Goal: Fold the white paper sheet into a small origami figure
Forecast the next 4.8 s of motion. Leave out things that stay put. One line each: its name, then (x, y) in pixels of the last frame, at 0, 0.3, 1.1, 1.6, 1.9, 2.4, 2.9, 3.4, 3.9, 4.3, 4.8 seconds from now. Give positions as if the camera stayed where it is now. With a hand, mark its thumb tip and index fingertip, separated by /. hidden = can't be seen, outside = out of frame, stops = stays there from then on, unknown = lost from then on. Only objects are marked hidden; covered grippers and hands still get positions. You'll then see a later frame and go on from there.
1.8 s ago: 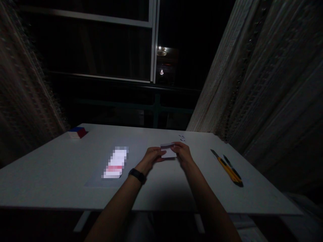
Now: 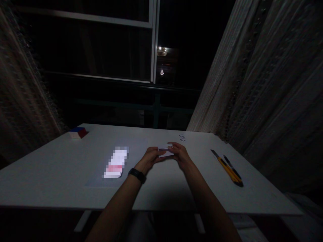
left hand: (166, 152)/(166, 149) (167, 152)/(165, 150) (164, 148)/(164, 143) (163, 148)/(163, 143) (163, 148)/(165, 148) (166, 146)/(164, 142) (167, 148)/(166, 148) (168, 148)/(165, 150) (166, 146)/(164, 150) (163, 144)/(162, 148) (164, 144)/(163, 147)
right hand: (168, 148)/(168, 144) (168, 149)/(168, 144) (170, 146)/(168, 148) (169, 149)/(169, 151) (169, 147)/(170, 149) (170, 146)/(172, 148) (169, 147)/(171, 148) (169, 147)/(171, 148) (166, 150)/(169, 148) (166, 150)/(169, 145) (167, 150)/(169, 144)

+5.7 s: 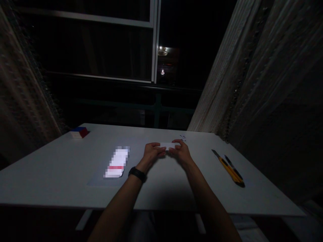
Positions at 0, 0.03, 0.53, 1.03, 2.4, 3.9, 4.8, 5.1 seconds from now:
white paper sheet: (168, 146) (168, 146) (165, 146) (166, 146) (167, 145) (169, 146) (176, 158) (178, 158)
left hand: (167, 148)/(161, 145) (166, 148)/(161, 145) (162, 141)/(164, 145) (163, 143)/(162, 140) (164, 149)/(160, 139) (163, 147)/(158, 139) (168, 148)/(168, 151) (169, 151)/(169, 154)
right hand: (169, 149)/(173, 143) (169, 149)/(173, 143) (167, 151)/(166, 143) (169, 146)/(169, 144) (175, 143)/(172, 144) (177, 142)/(176, 143) (174, 153)/(174, 153) (178, 155)/(175, 152)

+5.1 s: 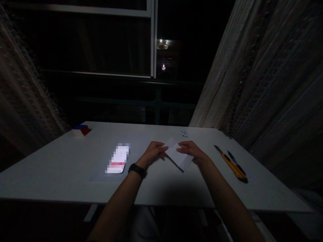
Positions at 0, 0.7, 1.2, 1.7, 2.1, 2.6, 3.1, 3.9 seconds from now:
white paper sheet: (178, 155) (178, 155) (172, 157) (173, 159) (170, 158) (167, 149) (168, 149) (170, 156)
left hand: (170, 148)/(169, 151) (166, 147)/(166, 143) (165, 142)/(163, 147) (169, 144)/(164, 151) (166, 141)/(162, 149) (162, 137)/(166, 143) (169, 147)/(168, 146) (171, 154)/(167, 157)
right hand: (178, 152)/(176, 149) (179, 151)/(176, 147) (177, 153)/(172, 147) (172, 149)/(172, 154) (171, 152)/(174, 157) (173, 147)/(173, 152) (169, 149)/(173, 138) (179, 156)/(175, 154)

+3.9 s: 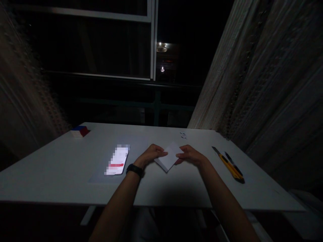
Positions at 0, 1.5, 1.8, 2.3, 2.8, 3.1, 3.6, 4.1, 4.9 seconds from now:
white paper sheet: (169, 157) (168, 138) (166, 136) (161, 136) (169, 146) (173, 143) (178, 139) stops
left hand: (169, 154)/(165, 157) (149, 134)/(165, 141) (166, 143)/(169, 143) (163, 139)/(161, 143) (168, 146)/(166, 143) (170, 145)/(166, 140) (169, 145)/(168, 145) (167, 143)/(168, 141) (167, 143)/(167, 141)
right hand: (178, 157)/(173, 155) (178, 145)/(176, 138) (174, 143)/(174, 137) (165, 151)/(165, 142) (170, 147)/(172, 145) (173, 145)/(176, 146) (175, 143)/(179, 147) (175, 143)/(176, 145) (174, 144)/(176, 144)

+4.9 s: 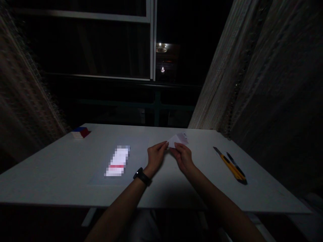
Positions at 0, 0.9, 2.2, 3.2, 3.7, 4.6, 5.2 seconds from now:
white paper sheet: (178, 140) (179, 140) (167, 138) (174, 143) (180, 140) stops
left hand: (167, 145)/(168, 142) (168, 146)/(169, 143) (168, 145)/(168, 150) (171, 149)/(169, 156) (171, 147)/(171, 143) stops
right hand: (175, 145)/(177, 145) (176, 144)/(178, 143) (168, 149)/(167, 154) (176, 144)/(177, 140) (177, 142)/(177, 143) (179, 141)/(181, 140) unknown

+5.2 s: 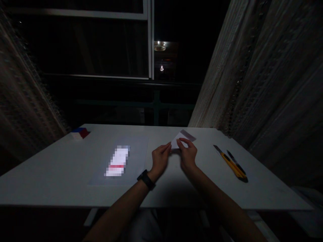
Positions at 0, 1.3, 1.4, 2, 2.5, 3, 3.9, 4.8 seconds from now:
left hand: (171, 147)/(172, 143) (174, 148)/(173, 153) (174, 149)/(173, 154) (175, 150)/(174, 155) (174, 149)/(173, 150) (172, 149)/(173, 142) stops

